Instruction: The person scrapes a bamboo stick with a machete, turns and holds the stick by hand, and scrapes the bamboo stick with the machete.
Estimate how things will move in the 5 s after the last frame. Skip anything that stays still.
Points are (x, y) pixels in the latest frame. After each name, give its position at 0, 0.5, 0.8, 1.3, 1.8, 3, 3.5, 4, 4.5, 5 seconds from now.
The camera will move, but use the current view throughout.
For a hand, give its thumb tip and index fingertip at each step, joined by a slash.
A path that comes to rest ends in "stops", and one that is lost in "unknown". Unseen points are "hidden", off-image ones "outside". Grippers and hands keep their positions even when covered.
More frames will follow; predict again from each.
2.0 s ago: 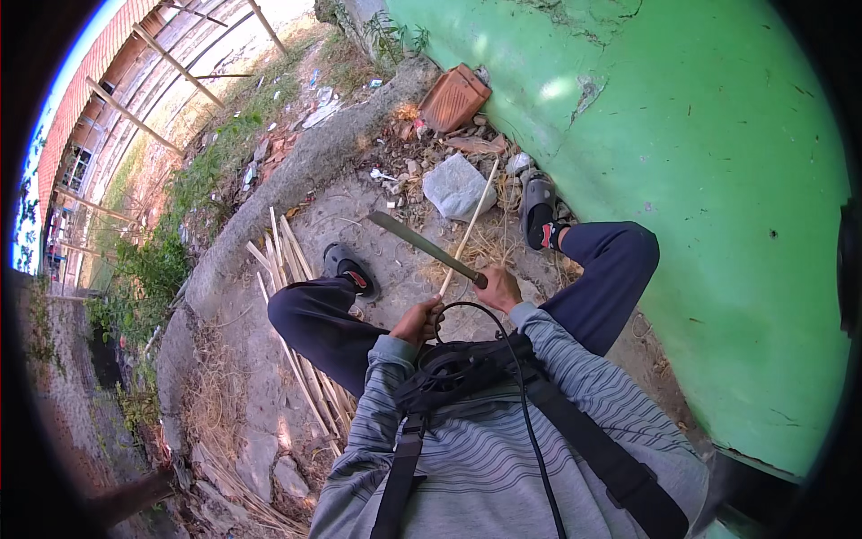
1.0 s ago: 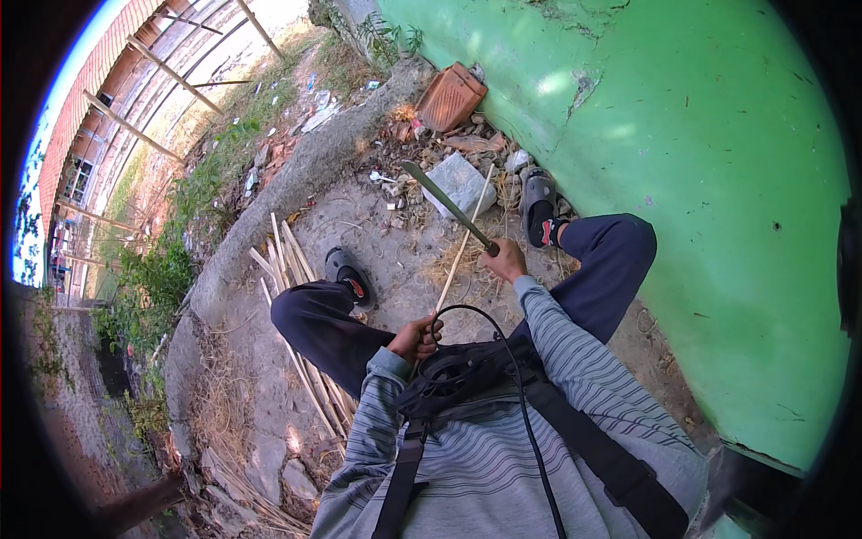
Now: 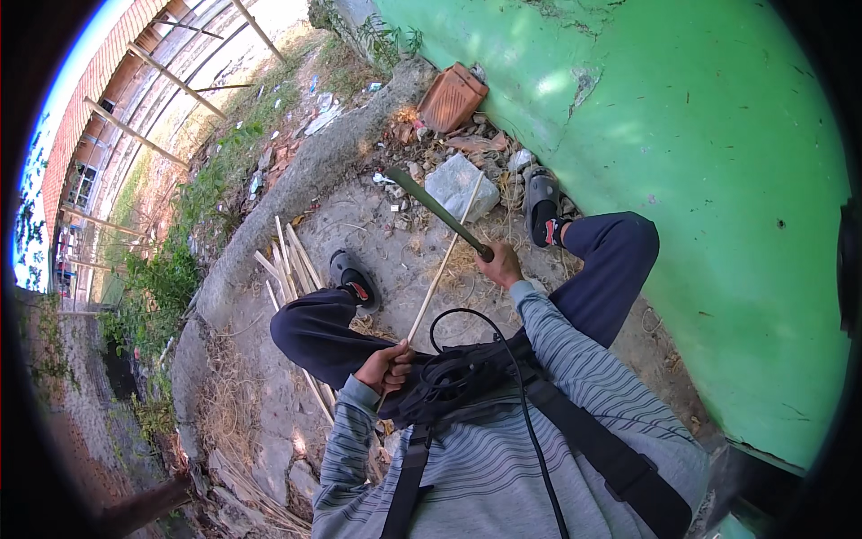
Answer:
thin bamboo stick: (431, 294) (430, 309) (443, 307) (446, 269) (433, 248) (448, 248) (436, 248) (444, 246) (451, 257) (451, 268)
machete with dark handle: (442, 214) (463, 187) (505, 207) (498, 185) (434, 211) (419, 238) (407, 247) (407, 258) (415, 256) (426, 244)
left hand: (404, 343)/(397, 363) (399, 367)/(392, 389) (409, 368)/(405, 388) (421, 305)/(425, 328) (426, 283)/(433, 299) (433, 288)/(427, 311) (424, 281)/(419, 302) (443, 290)/(436, 300) (444, 299)/(438, 306) (443, 308)/(436, 314)
right hand: (480, 253)/(486, 252) (490, 234)/(497, 236) (496, 235)/(502, 245) (499, 233)/(503, 251) (474, 254)/(485, 264) (461, 269)/(478, 270) (453, 279)/(463, 271) (459, 292)/(463, 284) (465, 291)/(466, 287) (474, 282)/(476, 277)

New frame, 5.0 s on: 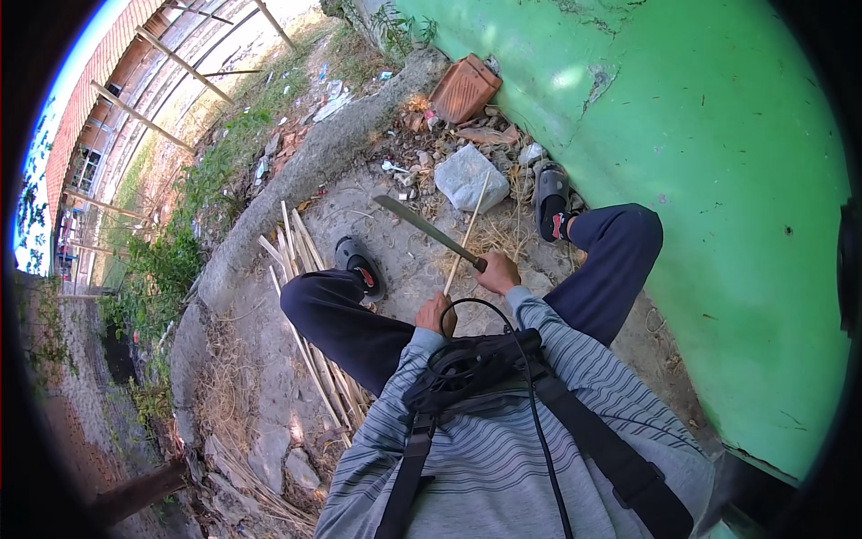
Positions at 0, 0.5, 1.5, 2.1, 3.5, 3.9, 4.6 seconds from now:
thin bamboo stick: (458, 259) (453, 267) (443, 279) (438, 294) (447, 246) (460, 242) (454, 255)
machete with dark handle: (432, 233) (454, 207) (450, 201) (461, 197) (449, 201) (423, 236) (430, 224)
left hand: (449, 299)/(441, 304) (441, 317)/(432, 315) (426, 335)/(416, 337) (418, 345)/(409, 349) (438, 278)/(435, 295) (448, 285)/(445, 298) (443, 286)/(437, 305)
right hand: (480, 274)/(483, 268) (484, 258)/(493, 257) (483, 250)/(491, 250) (493, 242)/(501, 242) (481, 256)/(489, 255) (473, 276)/(476, 268) (478, 267)/(480, 260)

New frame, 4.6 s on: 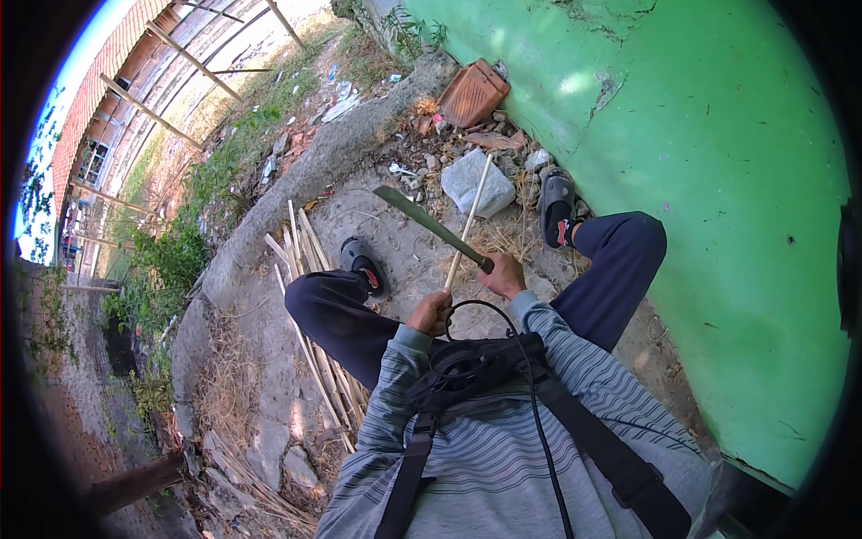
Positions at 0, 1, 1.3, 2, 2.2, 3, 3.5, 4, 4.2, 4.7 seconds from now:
thin bamboo stick: (458, 259) (453, 270) (453, 293) (458, 249) (460, 264) (455, 266) (451, 272) (451, 278) (448, 279) (441, 291)
machete with dark handle: (435, 228) (441, 212) (479, 181) (419, 249) (445, 214) (436, 219) (422, 240) (449, 202) (426, 229) (452, 196)
left hand: (446, 290)/(440, 308) (436, 317)/(428, 335) (431, 332)/(428, 350) (447, 293)/(446, 302) (449, 301)/(447, 313) (442, 304)/(442, 318) (439, 312)/(437, 319) (437, 331)/(433, 329) (434, 333)/(431, 330) (421, 349)/(421, 342)
right hand: (481, 271)/(484, 265) (482, 261)/(488, 257) (499, 240)/(505, 239) (471, 287)/(471, 276) (479, 269)/(489, 268) (477, 269)/(481, 266) (474, 278)/(480, 274) (485, 253)/(491, 251) (480, 262)/(483, 257) (485, 250)/(490, 247)

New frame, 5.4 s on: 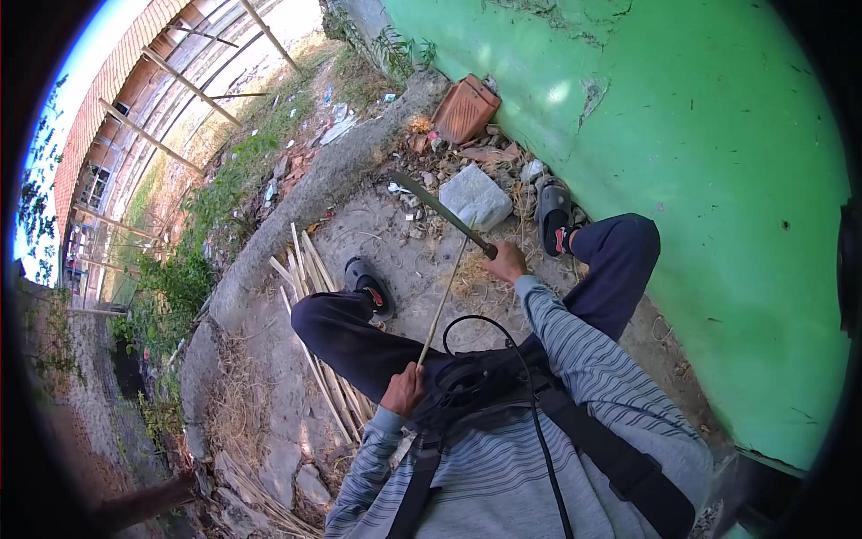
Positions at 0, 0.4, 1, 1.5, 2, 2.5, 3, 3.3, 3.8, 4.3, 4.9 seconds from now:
thin bamboo stick: (436, 319) (434, 321) (431, 326) (391, 328) (367, 313) (376, 317) (349, 324) (332, 322) (322, 300) (360, 260) (375, 250)
machete with dark handle: (446, 214) (435, 227) (441, 221) (476, 253) (473, 290) (378, 404) (378, 404) (378, 404) (378, 404) (471, 297) (462, 281)
left hand: (418, 377)/(417, 370) (413, 386)/(413, 370) (413, 397)/(416, 376) (374, 378)/(390, 395) (357, 361)/(377, 370) (365, 351)/(383, 362) (342, 360)/(360, 372) (332, 362)/(351, 376) (323, 335)/(341, 358) (362, 294)/(378, 319) (371, 273)/(381, 302)
right hand: (484, 263)/(488, 262) (480, 266)/(486, 263) (482, 262)/(487, 259) (492, 287)/(504, 282) (501, 306)/(506, 293) (398, 151)/(392, 149) (423, 24)/(424, 35) (491, 86)/(484, 78) (514, 136)/(511, 132) (503, 317)/(504, 306) (480, 303)/(495, 292)

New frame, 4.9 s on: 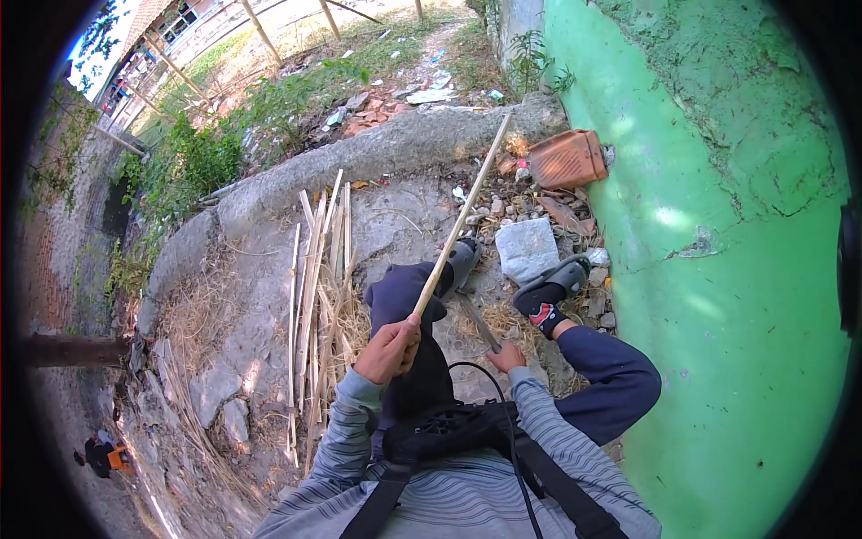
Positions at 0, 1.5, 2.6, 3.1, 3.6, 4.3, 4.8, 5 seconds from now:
thin bamboo stick: (428, 290) (509, 275) (504, 292) (503, 301) (515, 291) (511, 288) (503, 294) (498, 299)
machete with dark handle: (480, 323) (465, 265) (493, 252) (499, 250) (470, 270) (490, 261) (500, 261) (492, 258)
left hand: (413, 313)/(407, 345) (485, 303)/(474, 322) (483, 313)/(467, 332) (489, 321)/(472, 332) (497, 320)/(485, 322) (489, 321)/(479, 320) (489, 321)/(478, 322) (479, 329)/(468, 329)
right hand: (485, 354)/(503, 349) (512, 311)/(520, 308) (514, 313)/(521, 309) (515, 309)/(522, 304) (501, 323)/(509, 323) (504, 319)/(511, 318) (510, 315)/(516, 315) (508, 312)/(515, 310)

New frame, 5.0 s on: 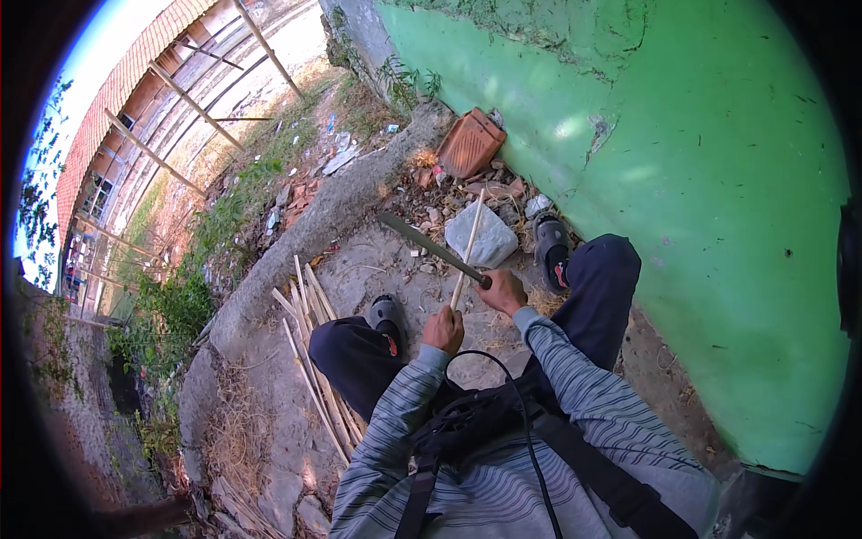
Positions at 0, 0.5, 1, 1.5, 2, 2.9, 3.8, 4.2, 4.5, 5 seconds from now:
thin bamboo stick: (461, 280) (460, 293) (452, 300) (450, 316) (446, 339) (464, 295) (468, 294) (463, 295) (465, 302) (467, 315)
machete with dark handle: (435, 249) (445, 239) (427, 267) (444, 243) (472, 229) (493, 241) (466, 268) (443, 273) (481, 257) (472, 261)
left hand: (460, 313)/(452, 319) (454, 324)/(450, 338) (448, 331)/(441, 348) (445, 354)/(439, 366) (439, 380)/(435, 394) (465, 319)/(471, 334) (460, 313)/(476, 324) (454, 317)/(464, 331) (457, 319)/(469, 332) (467, 336)/(477, 336)
right hand: (476, 287)/(483, 283) (477, 291)/(485, 291) (468, 304)/(475, 302) (478, 285)/(485, 283) (490, 279)/(496, 280) (476, 286)/(474, 286) (474, 301)/(480, 307) (466, 319)/(471, 321) (472, 311)/(473, 311) (472, 314)/(476, 316)

